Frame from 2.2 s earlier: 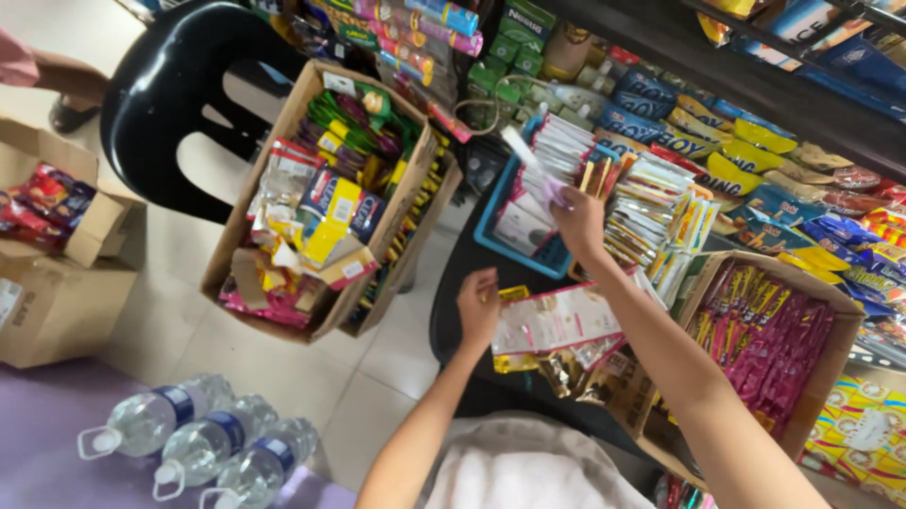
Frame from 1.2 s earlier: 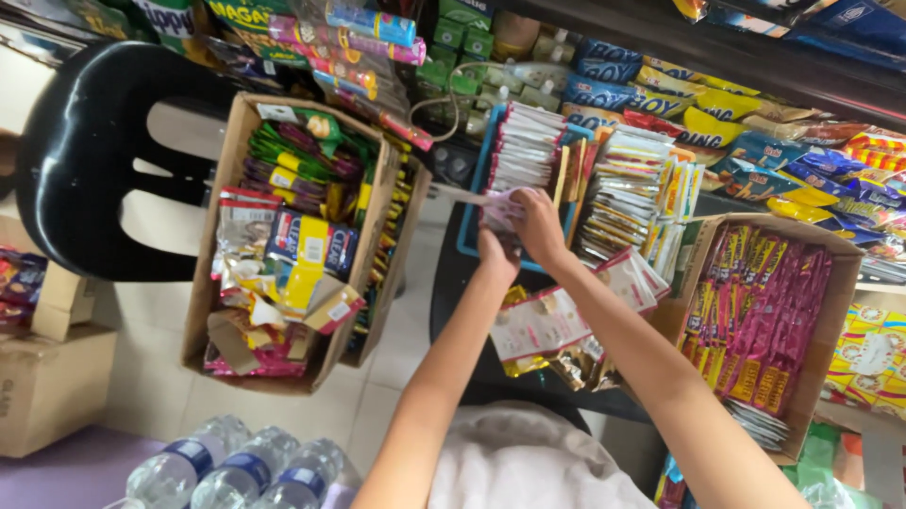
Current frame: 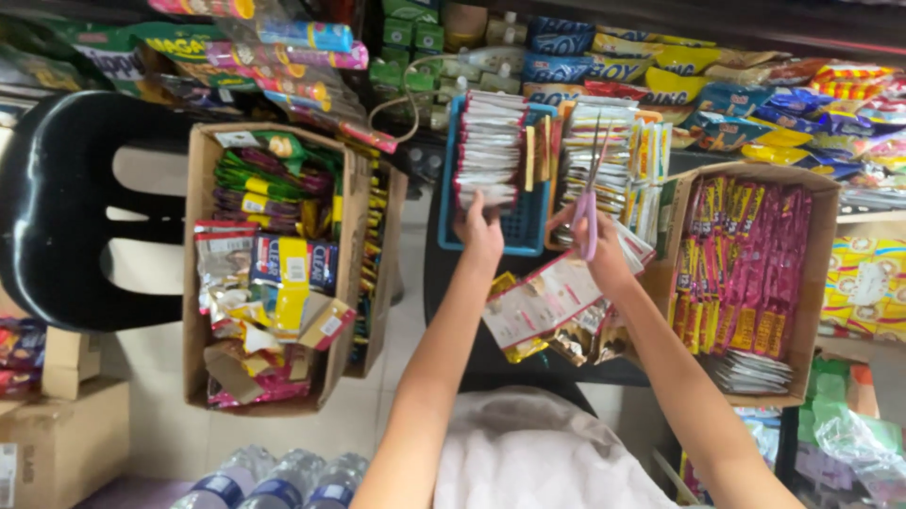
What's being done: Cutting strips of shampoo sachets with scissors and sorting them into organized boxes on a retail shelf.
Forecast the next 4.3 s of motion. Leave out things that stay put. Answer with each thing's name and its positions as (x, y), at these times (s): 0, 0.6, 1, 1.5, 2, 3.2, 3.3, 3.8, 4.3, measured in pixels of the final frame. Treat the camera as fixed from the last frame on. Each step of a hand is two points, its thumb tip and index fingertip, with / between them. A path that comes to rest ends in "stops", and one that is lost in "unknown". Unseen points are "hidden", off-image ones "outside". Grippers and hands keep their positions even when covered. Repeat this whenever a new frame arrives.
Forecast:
lilac-handled scissors: (590, 195) (669, 275) (666, 291) (720, 383) (835, 398) (803, 396) (798, 394) (816, 397) (826, 400)
strip of white and pink Dove sachets: (559, 293) (559, 293) (594, 273) (650, 297) (745, 310) (760, 343) (764, 343) (816, 357) (838, 371)
left hand: (478, 191)/(468, 190) (492, 209)/(484, 205) (533, 306)/(523, 292) (640, 287)/(671, 256) (755, 337)/(786, 258) (770, 373)/(847, 286) (773, 376)/(858, 288) (822, 389)/outside (848, 406)/outside
right hand: (576, 219)/(561, 221) (640, 294)/(634, 290) (645, 315)/(637, 318) (780, 441)/(715, 420) (904, 487)/(826, 442) (846, 479)/(820, 449) (840, 477)/(817, 449) (853, 479)/(838, 455) (884, 489)/(822, 454)

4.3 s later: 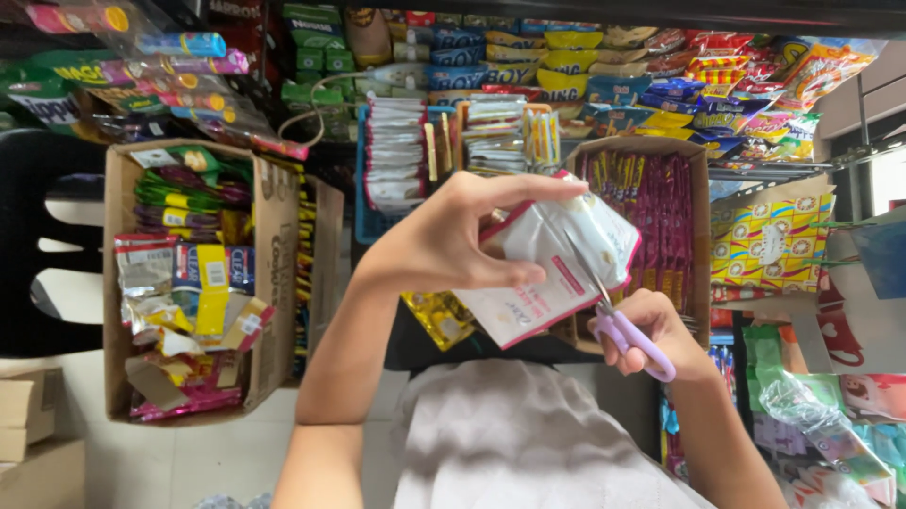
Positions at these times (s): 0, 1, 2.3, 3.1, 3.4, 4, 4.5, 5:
lilac-handled scissors: (606, 305) (607, 318) (618, 268) (387, 204) (371, 211) (587, 205) (595, 277) (595, 310)
strip of white and pink Dove sachets: (552, 257) (571, 275) (530, 204) (494, 279) (493, 282) (499, 266) (506, 264) (478, 236)
white and pink Dove sachet: hidden hidden (526, 251) (374, 222) (377, 227) (367, 200) stops
left hand: (535, 275)/(575, 182) (557, 277)/(606, 204) (525, 232)/(511, 199) (459, 312)/(443, 292) (455, 316)/(450, 287) (474, 277)/(496, 262) (491, 269)/(512, 228) (487, 259)/(494, 154)
right hand: (641, 368)/(620, 358) (627, 366)/(601, 349) (538, 304)/(550, 276) (421, 211)/(411, 199) (397, 218)/(398, 207) (565, 236)/(562, 237) (594, 311)/(593, 313) (631, 365)/(601, 355)

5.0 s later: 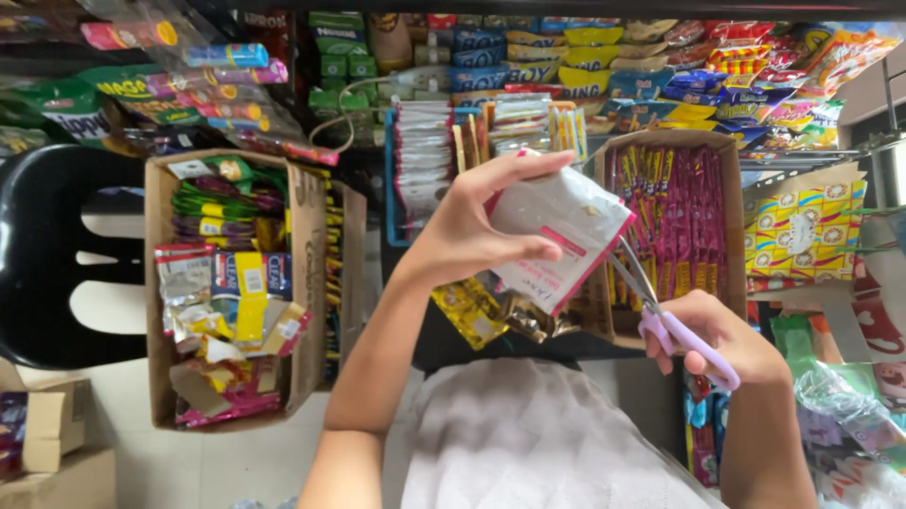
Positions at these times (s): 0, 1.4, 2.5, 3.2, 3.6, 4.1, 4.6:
lilac-handled scissors: (654, 308) (635, 302) (611, 306) (617, 317) (624, 316) (625, 325) (615, 309)
strip of white and pink Dove sachets: (558, 236) (577, 249) (572, 275) (580, 285) (585, 290) (587, 298) (597, 306)
left hand: (560, 260)/(567, 153) (567, 269)/(604, 170) (554, 286)/(608, 199) (549, 296)/(611, 193) (575, 298)/(620, 203) (567, 306)/(615, 237) (581, 315)/(627, 255)
right hand: (702, 364)/(660, 354) (660, 363)/(671, 355) (650, 372)/(642, 356) (646, 379)/(636, 364) (653, 367)/(611, 304) (637, 370)/(611, 333) (639, 363)/(585, 264)

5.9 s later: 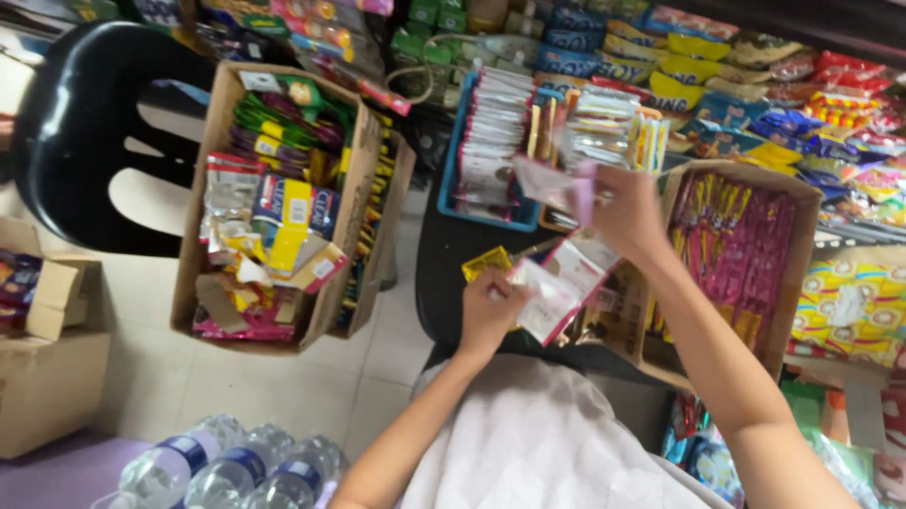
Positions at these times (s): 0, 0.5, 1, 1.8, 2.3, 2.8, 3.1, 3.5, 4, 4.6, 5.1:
lilac-handled scissors: (582, 187) (448, 179) (455, 188) (455, 170) (473, 165) (490, 160) (493, 183) (506, 162) (610, 194) (686, 280) (696, 347)
strip of white and pink Dove sachets: (562, 286) (543, 285) (540, 279) (540, 282) (549, 260) (552, 267) (552, 267) (554, 266) (537, 267) (597, 256) (639, 257)
white and pink Dove sachet: (548, 185) (469, 182) (461, 186) (467, 186) (472, 182) (484, 186) (481, 192) (480, 189) (491, 188) stops
left hand: (531, 290)/(509, 299) (492, 313)/(484, 278) (490, 307)/(498, 281) (484, 308)/(491, 284) (491, 228)/(476, 200) (495, 230)/(484, 198) (488, 234)/(476, 201) (487, 234)/(478, 202) (489, 298)/(521, 270) (591, 224)/(607, 185) (630, 224)/(658, 160)
right hand: (571, 197)/(576, 182) (477, 190)/(473, 172) (475, 217)/(483, 186) (483, 184)/(479, 168) (502, 182)/(501, 163) (513, 179)/(510, 166) (512, 199)/(514, 185) (498, 188)/(515, 178) (600, 218)/(576, 218) (673, 335)/(629, 311) (654, 389)/(650, 379)

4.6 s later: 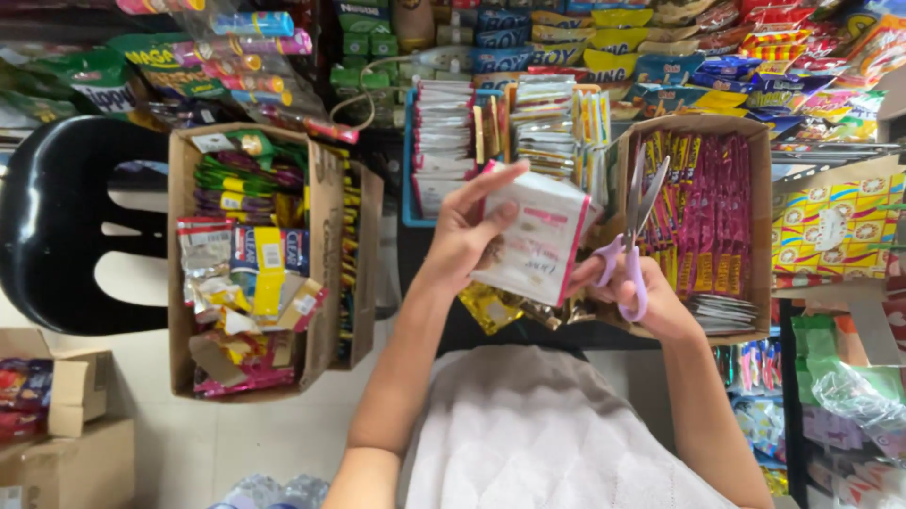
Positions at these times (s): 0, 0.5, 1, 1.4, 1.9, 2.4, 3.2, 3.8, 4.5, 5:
lilac-handled scissors: (630, 238) (656, 298) (655, 325) (647, 319) (639, 321) (632, 318) (618, 309) (623, 320) (620, 316) (615, 314)
strip of white and pink Dove sachets: (532, 236) (546, 227) (543, 262) (542, 280) (540, 286) (537, 284) (542, 291) (553, 308) (554, 309) (565, 312)
left hand: (518, 208)/(522, 168) (531, 199)/(536, 135) (554, 253)/(558, 159) (554, 275)/(587, 181) (551, 285)/(588, 192) (549, 281)/(586, 185) (556, 292)/(599, 190) (583, 291)/(609, 240) (579, 294)/(596, 263) (586, 303)/(604, 274)
right hand: (628, 292)/(591, 280) (627, 348)/(623, 340) (714, 407)/(655, 374) (706, 397)/(670, 370) (681, 393)/(672, 373) (657, 377)/(668, 369) (650, 371)/(651, 361) (659, 372)/(621, 363) (644, 378)/(630, 362) (649, 372)/(610, 356)

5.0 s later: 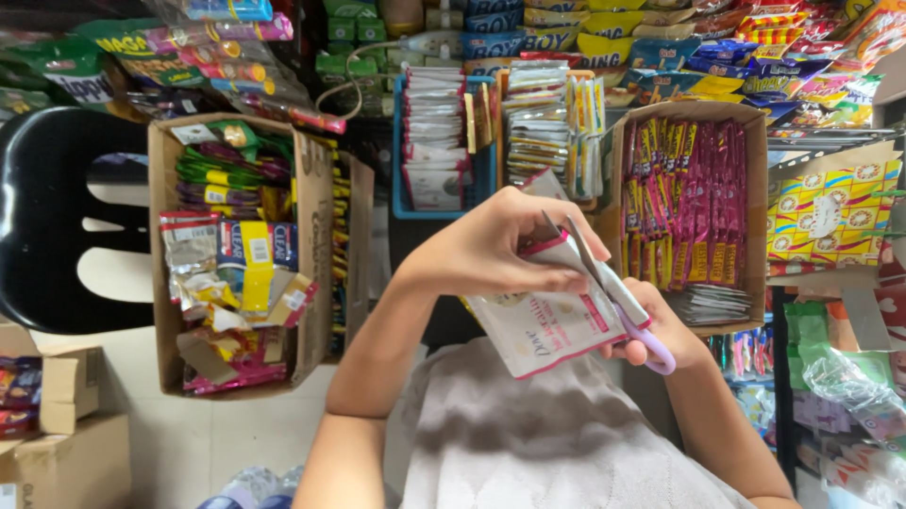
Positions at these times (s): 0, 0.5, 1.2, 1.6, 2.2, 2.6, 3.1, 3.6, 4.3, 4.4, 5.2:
lilac-handled scissors: (610, 298) (599, 296) (683, 249) (532, 147) (386, 151) (419, 149) (430, 139) (418, 149) (401, 143) (402, 153) (540, 163)
strip of white and pink Dove sachets: (559, 297) (596, 265) (535, 221) (477, 248) (468, 262) (466, 228) (466, 228) (466, 228) (466, 228) (466, 228) (474, 235)
white and pink Dove sachet: hidden hidden (583, 252) (478, 171) (416, 185) (422, 175) stops
left hand: (580, 286)/(600, 256) (579, 289)/(599, 251) (550, 232)/(541, 217) (465, 285)/(446, 294) (444, 313)/(394, 281) (418, 201)/(416, 202) (417, 202)/(411, 176) (423, 196)/(426, 184) (423, 205)/(418, 196) (424, 203)/(419, 190) (451, 221)/(446, 206)
right hand: (645, 356)/(605, 341) (618, 346)/(596, 329) (597, 268)/(620, 241) (508, 165)/(517, 157) (414, 171)/(411, 161) (443, 165)/(453, 157) (455, 158)/(460, 149) (442, 161)/(446, 150) (431, 153)/(432, 142) (430, 160)/(427, 147) (537, 194)/(524, 198)

